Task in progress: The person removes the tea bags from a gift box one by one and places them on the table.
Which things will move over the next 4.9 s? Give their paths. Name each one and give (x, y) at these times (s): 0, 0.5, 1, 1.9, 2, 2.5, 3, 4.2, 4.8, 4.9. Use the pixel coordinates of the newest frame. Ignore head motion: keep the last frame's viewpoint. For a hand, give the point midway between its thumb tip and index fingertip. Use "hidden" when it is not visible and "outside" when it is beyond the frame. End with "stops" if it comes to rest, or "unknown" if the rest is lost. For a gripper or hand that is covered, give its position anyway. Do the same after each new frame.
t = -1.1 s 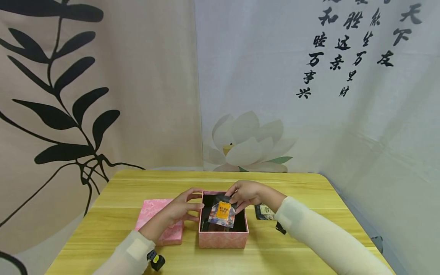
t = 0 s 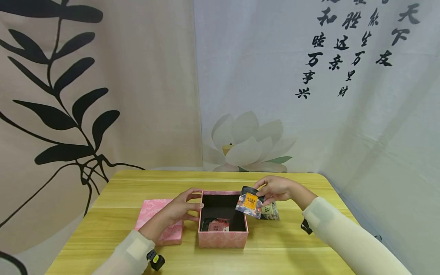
tea bag with orange label: (251, 202) (264, 208) (269, 219) (271, 227) (271, 228) (272, 230) (268, 234) stops
right hand: (250, 193) (261, 198) (265, 209) (266, 214) (266, 212) (267, 212) (267, 212) (249, 193) (235, 190) (230, 192)

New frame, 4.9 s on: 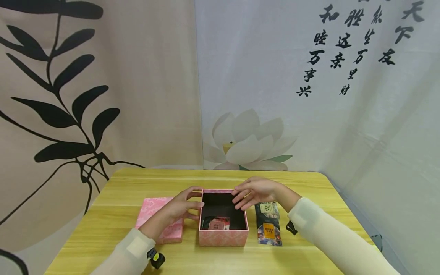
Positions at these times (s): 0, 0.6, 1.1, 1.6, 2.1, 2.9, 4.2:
tea bag with pink label: (217, 224) (217, 224) (217, 224) (217, 224) (219, 223) (218, 220) (257, 213)
right hand: (230, 191) (210, 199) (209, 199) (208, 202) (208, 215) (209, 214) (247, 204)

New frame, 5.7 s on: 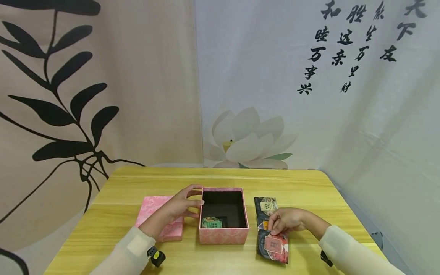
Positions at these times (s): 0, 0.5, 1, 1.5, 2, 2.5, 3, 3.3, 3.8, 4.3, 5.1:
right hand: (266, 232) (272, 238) (279, 246) (282, 248) (278, 234) (259, 199) (227, 184) (212, 192) (209, 199) (209, 211) (212, 216)

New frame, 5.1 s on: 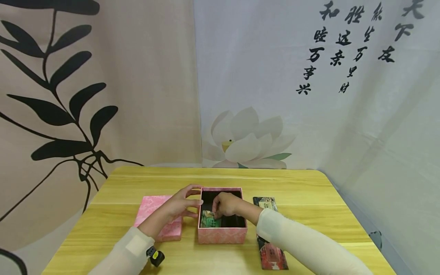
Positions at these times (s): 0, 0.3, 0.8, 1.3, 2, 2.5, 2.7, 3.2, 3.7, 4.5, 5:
tea bag with green label: (213, 219) (215, 218) (216, 214) (221, 207) (249, 192) (278, 191) (286, 193) (292, 205) stops
right hand: (211, 216) (212, 213) (213, 205) (220, 199) (250, 187) (279, 188) (288, 191) (294, 202) (298, 204) (282, 198) (257, 189)

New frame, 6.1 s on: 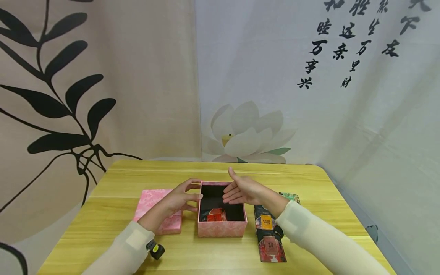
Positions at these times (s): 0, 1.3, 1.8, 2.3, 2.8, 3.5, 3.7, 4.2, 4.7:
tea bag with red label: (214, 215) (214, 215) (214, 215) (215, 216) (215, 213) (216, 208) (216, 206) (219, 200) (230, 192)
right hand: (222, 181) (209, 188) (208, 194) (209, 212) (208, 210) (210, 202) (211, 199) (216, 193) (229, 186)

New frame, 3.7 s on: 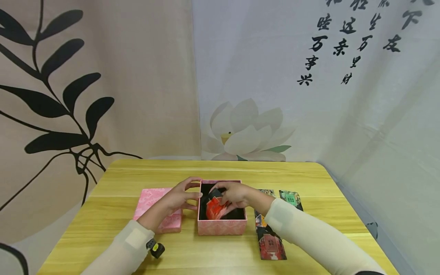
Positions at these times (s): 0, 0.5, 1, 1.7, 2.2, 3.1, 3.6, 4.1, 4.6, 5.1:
tea bag with red label: (216, 205) (219, 198) (229, 190) (254, 186) (274, 192) (298, 215) (298, 223) stops
right hand: (211, 198) (216, 192) (229, 184) (256, 181) (276, 188) (301, 215) (300, 223) (303, 225) (305, 225) (301, 214)

